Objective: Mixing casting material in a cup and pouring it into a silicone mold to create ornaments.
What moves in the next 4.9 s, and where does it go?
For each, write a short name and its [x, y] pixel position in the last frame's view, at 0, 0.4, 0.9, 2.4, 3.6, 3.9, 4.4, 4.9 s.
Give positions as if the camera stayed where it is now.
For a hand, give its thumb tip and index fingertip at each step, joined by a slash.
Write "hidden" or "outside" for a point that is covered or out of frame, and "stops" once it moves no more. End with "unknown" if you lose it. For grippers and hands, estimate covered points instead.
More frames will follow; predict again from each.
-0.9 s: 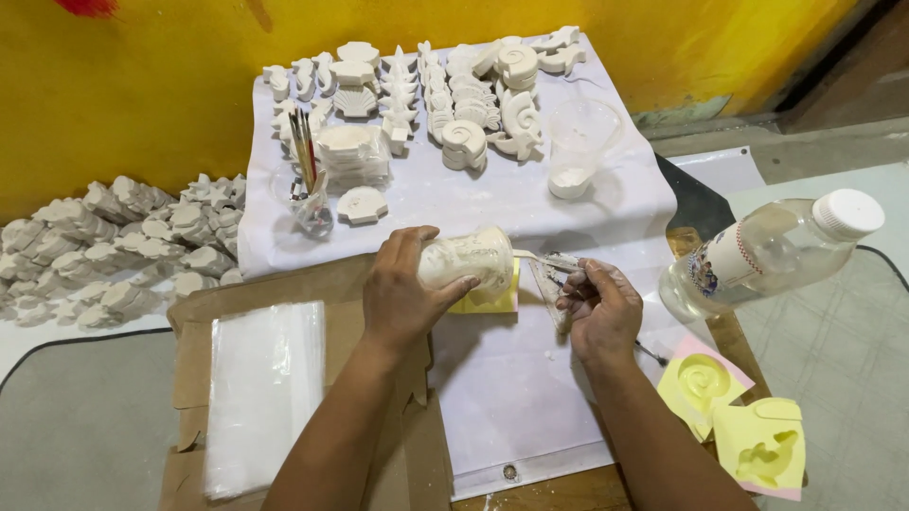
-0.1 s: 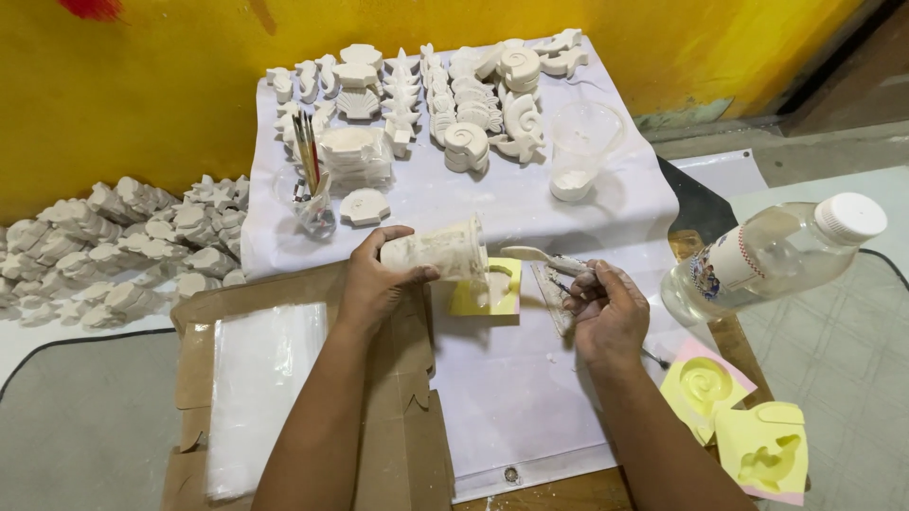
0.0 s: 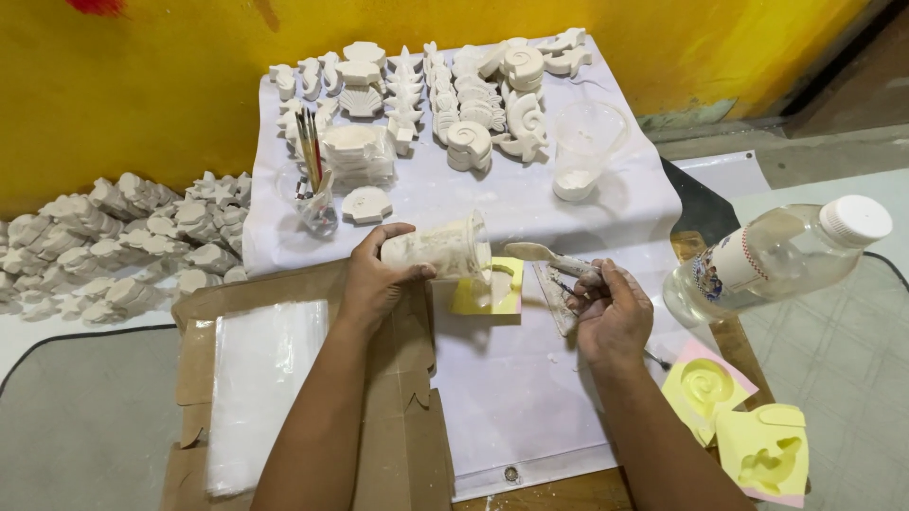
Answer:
clear plastic cup of plaster mix: [438, 251] [433, 257] [452, 264] [467, 257] [462, 256] [461, 255] [447, 251] [444, 253]
plaster-coated plastic spoon: [552, 258] [560, 253] [538, 284] [534, 274] [539, 274] [541, 273] [549, 268] [539, 275]
left hand: [436, 268]/[407, 227] [421, 291]/[394, 225] [452, 296]/[419, 234] [458, 265]/[425, 215] [442, 261]/[416, 217] [437, 259]/[412, 216] [403, 255]/[398, 207] [385, 244]/[392, 208]
right hand: [608, 265]/[597, 267] [622, 263]/[605, 264] [566, 287]/[558, 283] [560, 269]/[553, 264] [570, 268]/[562, 264] [569, 269]/[560, 263] [584, 267]/[577, 262] [568, 277]/[559, 274]

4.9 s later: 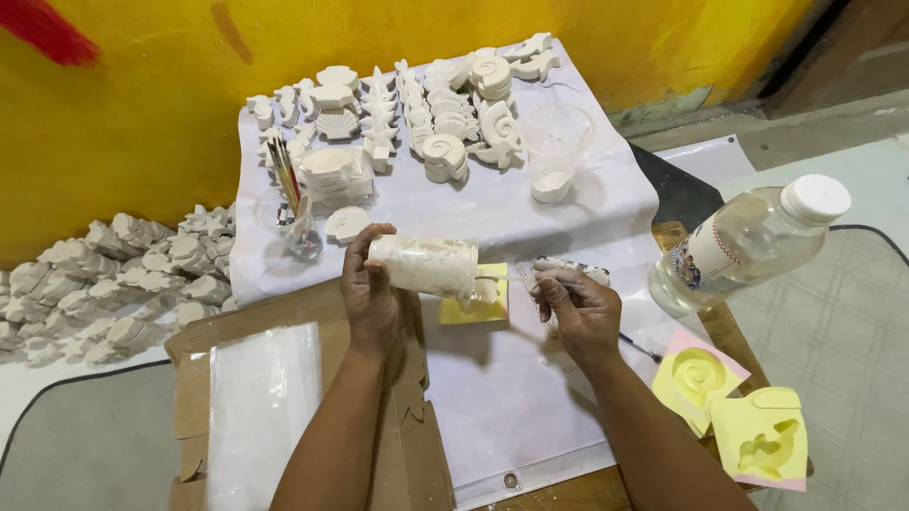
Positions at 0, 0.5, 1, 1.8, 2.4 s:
clear plastic cup of plaster mix: [423, 265] [405, 256] [392, 270] [469, 262] [578, 274]
plaster-coated plastic spoon: [520, 278] [521, 276] [524, 276] [517, 241] [618, 275]
left hand: [363, 262]/[370, 226] [331, 256]/[349, 222] [318, 253]/[349, 222] [394, 250]/[443, 256] [458, 272]/[452, 269]
right hand: [547, 278]/[539, 276] [563, 282]/[550, 281] [565, 276]/[554, 272] [533, 246]/[539, 213] [545, 315]/[618, 226]

